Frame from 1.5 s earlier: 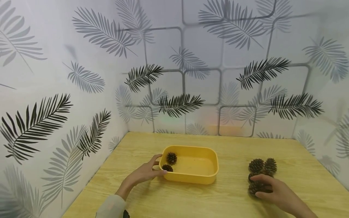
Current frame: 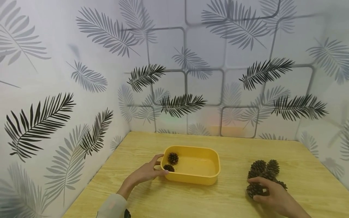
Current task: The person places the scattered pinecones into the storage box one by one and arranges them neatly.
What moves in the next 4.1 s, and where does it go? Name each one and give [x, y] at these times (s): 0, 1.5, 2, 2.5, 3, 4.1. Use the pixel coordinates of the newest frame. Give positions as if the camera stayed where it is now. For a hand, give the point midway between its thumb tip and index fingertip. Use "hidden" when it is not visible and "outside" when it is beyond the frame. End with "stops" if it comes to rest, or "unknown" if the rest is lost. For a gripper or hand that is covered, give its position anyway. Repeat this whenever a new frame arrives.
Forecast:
brown pinecone: [255, 191] [254, 179] [252, 176] [250, 173] [245, 170] [223, 161]
right hand: [245, 183] [243, 172] [243, 168] [240, 165] [236, 162] [217, 155]

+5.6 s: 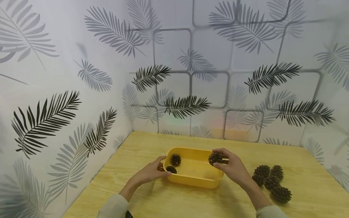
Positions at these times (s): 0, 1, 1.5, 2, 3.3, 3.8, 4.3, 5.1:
brown pinecone: [215, 159] [209, 156] [204, 154] [199, 154] [191, 155] [191, 156] [190, 157] [189, 159]
right hand: [210, 153] [204, 150] [200, 149] [194, 148] [188, 150] [187, 151] [186, 154] [184, 155]

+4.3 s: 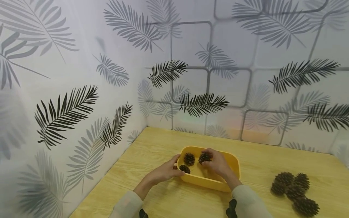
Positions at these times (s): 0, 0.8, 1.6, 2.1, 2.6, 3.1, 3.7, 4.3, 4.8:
right hand: [201, 154] [198, 155] [203, 152] [204, 152] [208, 152] [217, 154] [224, 154] [232, 154] [242, 156]

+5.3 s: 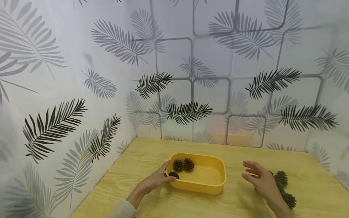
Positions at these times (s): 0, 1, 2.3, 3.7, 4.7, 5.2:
brown pinecone: [261, 186] [261, 186] [256, 185] [252, 188] [249, 183] [247, 176]
right hand: [237, 162] [250, 167] [249, 175] [243, 180] [241, 176] [239, 169]

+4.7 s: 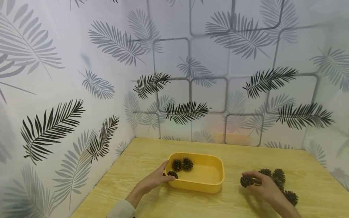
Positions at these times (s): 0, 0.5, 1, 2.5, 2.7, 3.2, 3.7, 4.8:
brown pinecone: [247, 181] [245, 174] [239, 169] [217, 158] [213, 157] [205, 156] [198, 158] [192, 162]
right hand: [239, 174] [237, 167] [233, 162] [214, 152] [210, 151] [203, 150] [196, 151] [189, 158]

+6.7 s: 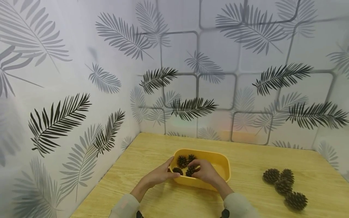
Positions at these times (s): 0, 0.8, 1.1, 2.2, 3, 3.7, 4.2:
right hand: [190, 167] [190, 167] [189, 166] [189, 162] [197, 162] [211, 159] [217, 160]

